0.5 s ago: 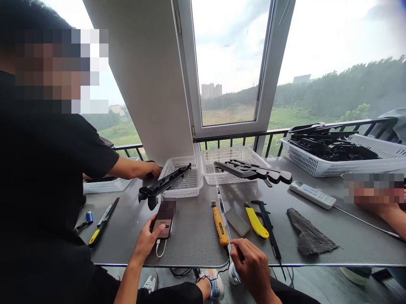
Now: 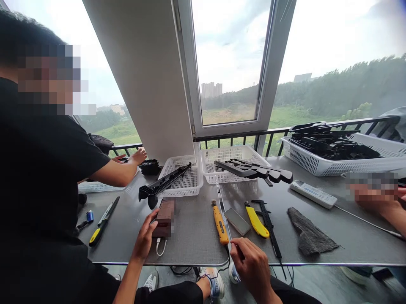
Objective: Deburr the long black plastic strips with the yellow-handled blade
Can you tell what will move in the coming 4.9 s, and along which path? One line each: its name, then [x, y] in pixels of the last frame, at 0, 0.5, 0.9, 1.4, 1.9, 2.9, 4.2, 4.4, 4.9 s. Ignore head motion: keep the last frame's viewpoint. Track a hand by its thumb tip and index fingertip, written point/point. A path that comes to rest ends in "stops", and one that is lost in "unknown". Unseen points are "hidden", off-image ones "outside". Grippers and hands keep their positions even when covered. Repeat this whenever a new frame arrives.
left hand: [156, 220]/[160, 210] [157, 215]/[163, 206] [159, 213]/[164, 205] [159, 216]/[166, 209] [159, 216]/[166, 212] [165, 220]/[171, 219] unknown

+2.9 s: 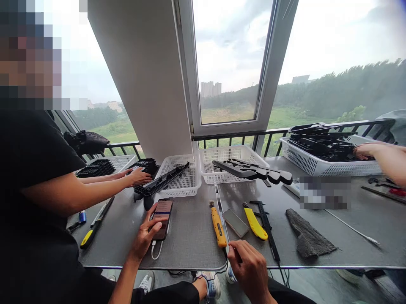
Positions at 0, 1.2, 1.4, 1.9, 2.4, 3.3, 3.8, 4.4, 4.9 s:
long black plastic strip: [164, 178] [164, 178] [164, 178] [164, 178] [164, 178] [165, 178] [163, 176] [203, 206] [201, 205]
right hand: [231, 245]/[228, 249] [232, 246]/[229, 250] [232, 246]/[229, 250] [232, 246]/[229, 250] [232, 245]/[228, 251] [231, 245]/[227, 252] [232, 243]/[227, 250] [267, 258]/[261, 246] [297, 260]/[294, 253]

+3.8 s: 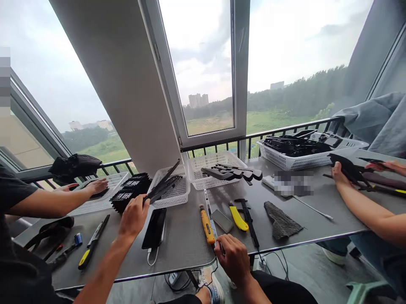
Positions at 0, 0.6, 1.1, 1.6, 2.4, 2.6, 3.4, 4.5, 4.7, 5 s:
long black plastic strip: [155, 188] [192, 210] [191, 209] [200, 206] [206, 203] [206, 204] [204, 205] [207, 204] stops
black caliper: [248, 218] [248, 218] [254, 218] [245, 224] [228, 236] [227, 234] [220, 221] [221, 202] [221, 198] [223, 200]
left hand: [150, 201]/[152, 200] [194, 229]/[200, 234] [187, 230]/[199, 235] [209, 237]/[200, 225] [216, 239]/[205, 223] [216, 239]/[205, 223] [214, 237]/[195, 218] [216, 239]/[206, 221] stops
right hand: [220, 239]/[218, 247] [250, 247]/[245, 238] [275, 245]/[275, 241] unknown

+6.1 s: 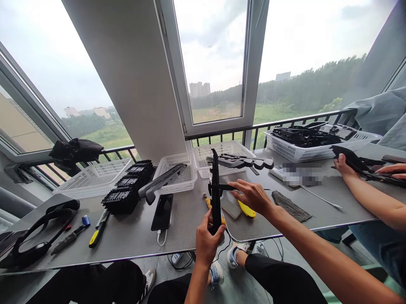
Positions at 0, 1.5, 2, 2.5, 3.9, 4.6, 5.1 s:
long black plastic strip: [216, 193] hidden hidden [236, 296] [257, 302] [255, 303] [229, 264]
black caliper: [230, 187] [249, 193] [256, 245] [266, 263] [278, 260] [283, 250] [264, 205]
right hand: [232, 190]/[228, 184] [256, 200]/[248, 190] [269, 253]/[253, 238] [277, 268]/[258, 246] [297, 269]/[283, 252] [299, 254]/[286, 237] [267, 212]/[268, 201]

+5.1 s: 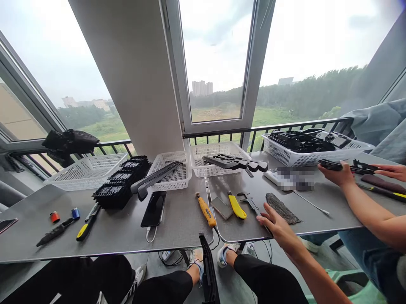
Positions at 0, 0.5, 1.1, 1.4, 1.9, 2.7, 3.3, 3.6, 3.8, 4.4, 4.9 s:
long black plastic strip: [215, 265] [202, 241] [203, 230] [201, 241] [200, 246] stops
yellow-handled utility knife: [236, 205] [234, 204] [237, 194] [229, 206] [226, 213] [225, 212] [225, 215] [225, 215] [225, 215] [228, 212] [230, 208]
right hand: [257, 215]/[259, 204] [233, 211]/[230, 198] [243, 204]/[240, 200] [234, 213]/[231, 207] [227, 221]/[224, 218] [230, 222]/[223, 216] [226, 224]/[225, 223] [227, 223]/[225, 223] [227, 223]/[225, 223] [229, 220]/[227, 219] [231, 216]/[230, 215]

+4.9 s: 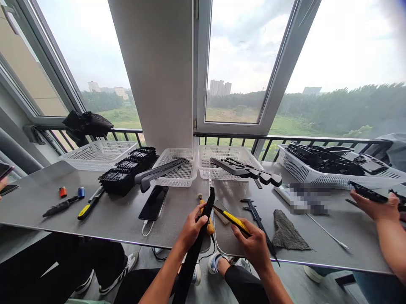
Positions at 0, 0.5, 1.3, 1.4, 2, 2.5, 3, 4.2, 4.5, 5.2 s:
left hand: [208, 218]/[209, 205] [210, 218]/[210, 211] [210, 220]/[212, 212] stops

